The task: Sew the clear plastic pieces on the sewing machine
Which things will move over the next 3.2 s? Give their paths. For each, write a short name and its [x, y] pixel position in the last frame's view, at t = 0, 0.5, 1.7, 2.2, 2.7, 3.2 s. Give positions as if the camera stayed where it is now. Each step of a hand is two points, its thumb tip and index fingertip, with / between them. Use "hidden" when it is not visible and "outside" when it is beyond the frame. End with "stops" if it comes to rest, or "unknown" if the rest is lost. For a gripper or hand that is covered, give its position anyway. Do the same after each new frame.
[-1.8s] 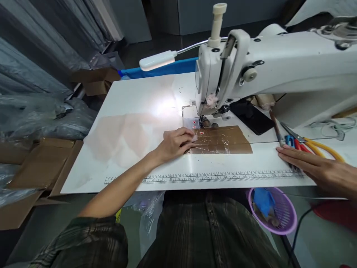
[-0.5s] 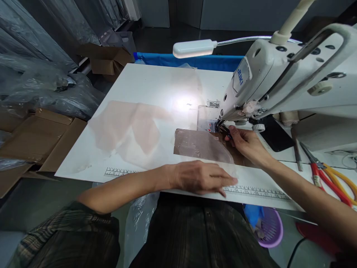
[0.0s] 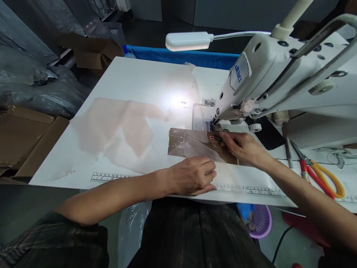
blue thread snips: [218, 136] [212, 147] [263, 152] stops
translucent pinkish plastic piece: [200, 149] [199, 153] [173, 102] [169, 97] [171, 99] [171, 100]
left hand: [216, 189]/[211, 175] [215, 184]/[210, 177] [172, 94]/[163, 97] [164, 82]/[158, 90] [160, 83]/[154, 88] [157, 82]/[151, 87]
right hand: [218, 135]/[222, 148] [210, 143]/[224, 155] [182, 103]/[182, 110] [178, 86]/[181, 90] [184, 87]/[186, 90] [187, 86]/[188, 90]

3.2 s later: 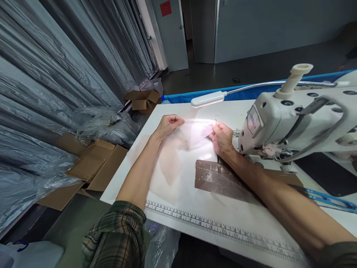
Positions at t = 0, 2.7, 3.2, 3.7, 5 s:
translucent pinkish plastic piece: [198, 134] [225, 175] [222, 174] [223, 176] [230, 176]
left hand: [186, 122]/[181, 125] [227, 146]/[229, 149] [214, 136]/[216, 138] [209, 134]/[212, 135] [236, 160]/[241, 155]

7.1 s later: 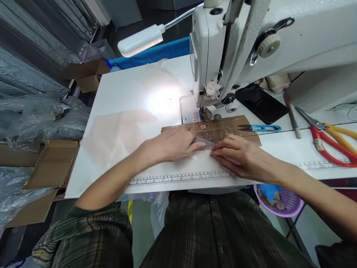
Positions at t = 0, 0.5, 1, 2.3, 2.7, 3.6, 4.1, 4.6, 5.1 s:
translucent pinkish plastic piece: [203, 149] [196, 145] [194, 147] [190, 139] [186, 149] [192, 149] [205, 140] [216, 143] [212, 150]
left hand: [202, 143]/[196, 139] [199, 136]/[196, 129] [195, 134]/[192, 135] [200, 150]/[201, 152] [203, 168]/[198, 157] [184, 161]/[186, 165] [209, 162]/[206, 150] [209, 150]/[204, 154] [206, 146]/[201, 149]
right hand: [218, 160]/[210, 158] [215, 138]/[202, 136] [201, 136]/[198, 132] [222, 140]/[234, 138] [228, 154]/[223, 141] [208, 154]/[207, 158] [224, 137]/[218, 140] [237, 130]/[230, 133] [232, 137]/[226, 139]

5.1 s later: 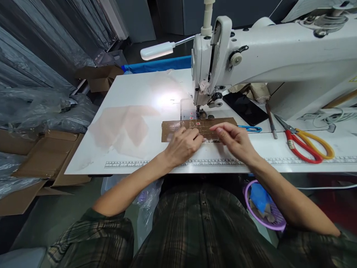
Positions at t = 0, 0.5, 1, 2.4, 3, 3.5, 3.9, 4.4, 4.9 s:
translucent pinkish plastic piece: [203, 140] [198, 146] [195, 139] [191, 135] [187, 134] [188, 133] [188, 133] [192, 136] [191, 132]
left hand: [199, 137]/[194, 141] [202, 138]/[201, 133] [195, 132]/[193, 131] [198, 146]/[197, 130] [193, 164]/[195, 166] [193, 164]/[194, 164] [193, 164]/[195, 163] [195, 143]/[196, 138] [195, 125]/[195, 118]
right hand: [219, 127]/[215, 130] [222, 133]/[218, 133] [199, 142]/[200, 136] [235, 196]/[242, 205] [207, 133]/[196, 132] [209, 132]/[197, 129] [212, 134]/[200, 133] [209, 141]/[198, 141] [206, 130]/[195, 128]

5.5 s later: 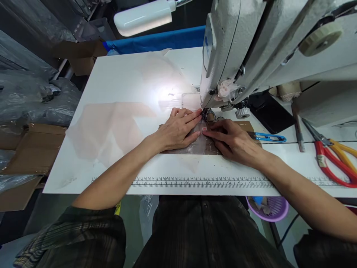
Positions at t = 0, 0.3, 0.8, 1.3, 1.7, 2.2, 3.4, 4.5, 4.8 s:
translucent pinkish plastic piece: [197, 139] [197, 139] [198, 138] [198, 128] [197, 129] [194, 117] [195, 128] stops
left hand: [200, 134]/[204, 120] [201, 134]/[204, 121] [201, 133]/[203, 118] [202, 141]/[201, 135] [201, 139]/[201, 129] [200, 134]/[201, 123] [197, 130]/[199, 131] [199, 145]/[201, 147] [200, 147]/[202, 148]
right hand: [214, 141]/[202, 133] [215, 141]/[202, 134] [214, 141]/[202, 133] [216, 140]/[202, 132] [215, 140]/[203, 132] [218, 134]/[207, 125] [210, 144]/[201, 135] [220, 134]/[205, 125] [219, 136]/[204, 128]

